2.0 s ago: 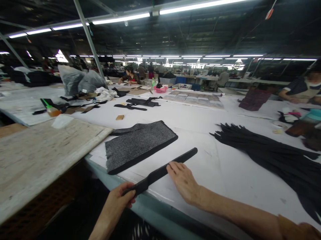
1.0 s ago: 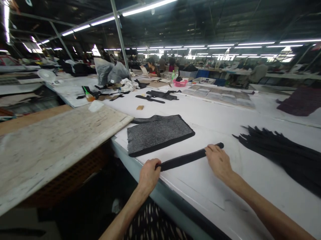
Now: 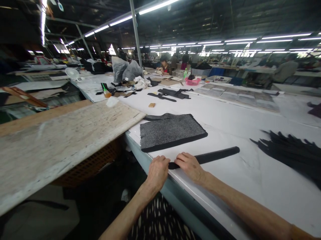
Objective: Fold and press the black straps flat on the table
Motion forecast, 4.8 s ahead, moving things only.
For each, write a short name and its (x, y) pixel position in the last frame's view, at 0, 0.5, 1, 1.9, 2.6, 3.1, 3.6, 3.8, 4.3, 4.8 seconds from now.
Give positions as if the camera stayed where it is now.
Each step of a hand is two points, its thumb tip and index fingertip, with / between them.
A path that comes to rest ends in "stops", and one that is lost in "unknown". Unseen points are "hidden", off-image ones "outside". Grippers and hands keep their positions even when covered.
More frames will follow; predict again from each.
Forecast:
black fabric strap: (204, 159) (203, 158) (204, 159) (194, 161) (181, 169) (168, 176) (155, 185) (160, 185) (158, 181) (147, 188)
left hand: (166, 163)/(170, 165) (168, 171)/(171, 170) (160, 172)/(169, 169) (159, 167)/(158, 174) (147, 177)/(146, 182) (136, 185)/(134, 191) unknown
right hand: (176, 163)/(175, 164) (178, 165)/(178, 167) (179, 166)/(175, 166) (168, 169)/(167, 170) (184, 166)/(180, 167) (184, 168)/(180, 169) (173, 171)/(172, 174) (173, 172)/(172, 173) (180, 168)/(177, 169) (171, 173)/(170, 174)

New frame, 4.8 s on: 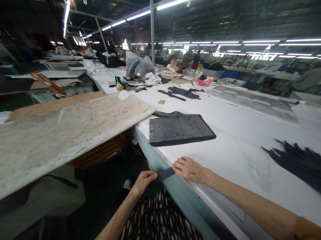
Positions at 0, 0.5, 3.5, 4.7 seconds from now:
left hand: (159, 175)/(158, 181) (153, 179)/(151, 187) (167, 165)/(165, 172) (160, 151)/(166, 148)
right hand: (177, 168)/(176, 169) (185, 166)/(182, 168) (256, 151)/(248, 149) (167, 140)/(165, 143)

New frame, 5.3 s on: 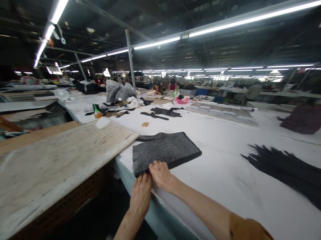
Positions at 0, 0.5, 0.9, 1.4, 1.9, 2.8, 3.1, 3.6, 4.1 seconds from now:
black fabric strap: (173, 163) (202, 151) (251, 146) (202, 165) (191, 177) (192, 178) stops
left hand: (144, 184)/(150, 176) (143, 182)/(152, 173) (142, 183)/(152, 173) (171, 177)/(173, 182) (159, 197)/(165, 185) (156, 192)/(163, 192) (157, 195)/(162, 194) (156, 200)/(162, 196) (142, 204)/(152, 195)
right hand: (155, 171)/(152, 170) (220, 141)/(221, 143) (262, 134)/(266, 137) (193, 172)/(192, 177) (178, 194)/(179, 194) (170, 187)/(170, 188) (171, 188)/(171, 190) (173, 190)/(169, 190) (173, 191)/(167, 191)

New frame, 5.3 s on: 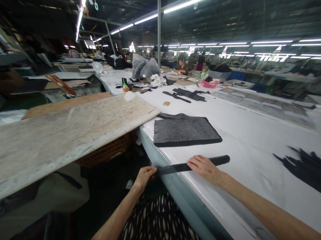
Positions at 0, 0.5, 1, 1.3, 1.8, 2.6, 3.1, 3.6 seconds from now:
black fabric strap: (189, 167) (177, 171) (170, 175) (172, 173) (167, 172) (155, 181) (153, 182) (165, 178)
left hand: (158, 169)/(156, 175) (150, 176)/(147, 181) (157, 170)/(159, 171) (174, 169)/(172, 175) (170, 170)/(167, 176) (159, 177)/(156, 183) (154, 179)/(152, 187) (169, 173)/(167, 182)
right hand: (192, 164)/(188, 165) (190, 166)/(187, 168) (180, 169)/(178, 170) (179, 169)/(179, 170) (191, 167)/(188, 168) (185, 170)/(183, 171) (193, 166)/(188, 168) (169, 174)/(171, 177)

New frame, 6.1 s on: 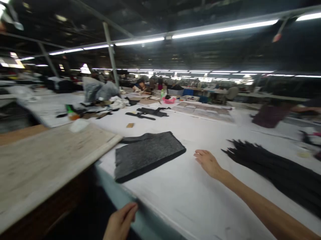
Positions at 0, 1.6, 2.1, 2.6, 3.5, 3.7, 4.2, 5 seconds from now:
black fabric strap: hidden (158, 162) (189, 147) (217, 133) (173, 169) (168, 172) stops
left hand: (139, 207)/(139, 217) (127, 190)/(132, 180) (132, 186)/(143, 173) (138, 182)/(143, 172) (137, 178)/(142, 179) (135, 181)/(139, 184) (132, 192)/(139, 181) (132, 197)/(138, 196)
right hand: (198, 159)/(194, 158) (143, 163)/(140, 165) unknown

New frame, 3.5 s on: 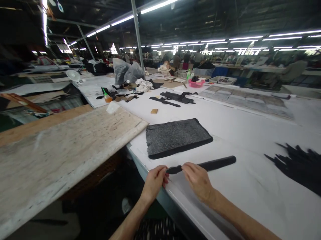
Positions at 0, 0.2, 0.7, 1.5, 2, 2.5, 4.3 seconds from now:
black fabric strap: (201, 167) (195, 169) (195, 169) (196, 170) (197, 169) (196, 170) (157, 189)
left hand: (163, 167)/(167, 168) (161, 169)/(164, 173) (158, 178)/(164, 168) (158, 182)/(163, 182) (159, 184)/(164, 182) (147, 180)/(151, 180) (137, 200)/(132, 206)
right hand: (186, 169)/(181, 171) (176, 178)/(174, 180) (172, 174)/(169, 173) (172, 177)/(172, 178) (171, 178)/(167, 177) (171, 178)/(164, 176) (164, 182)/(164, 184)

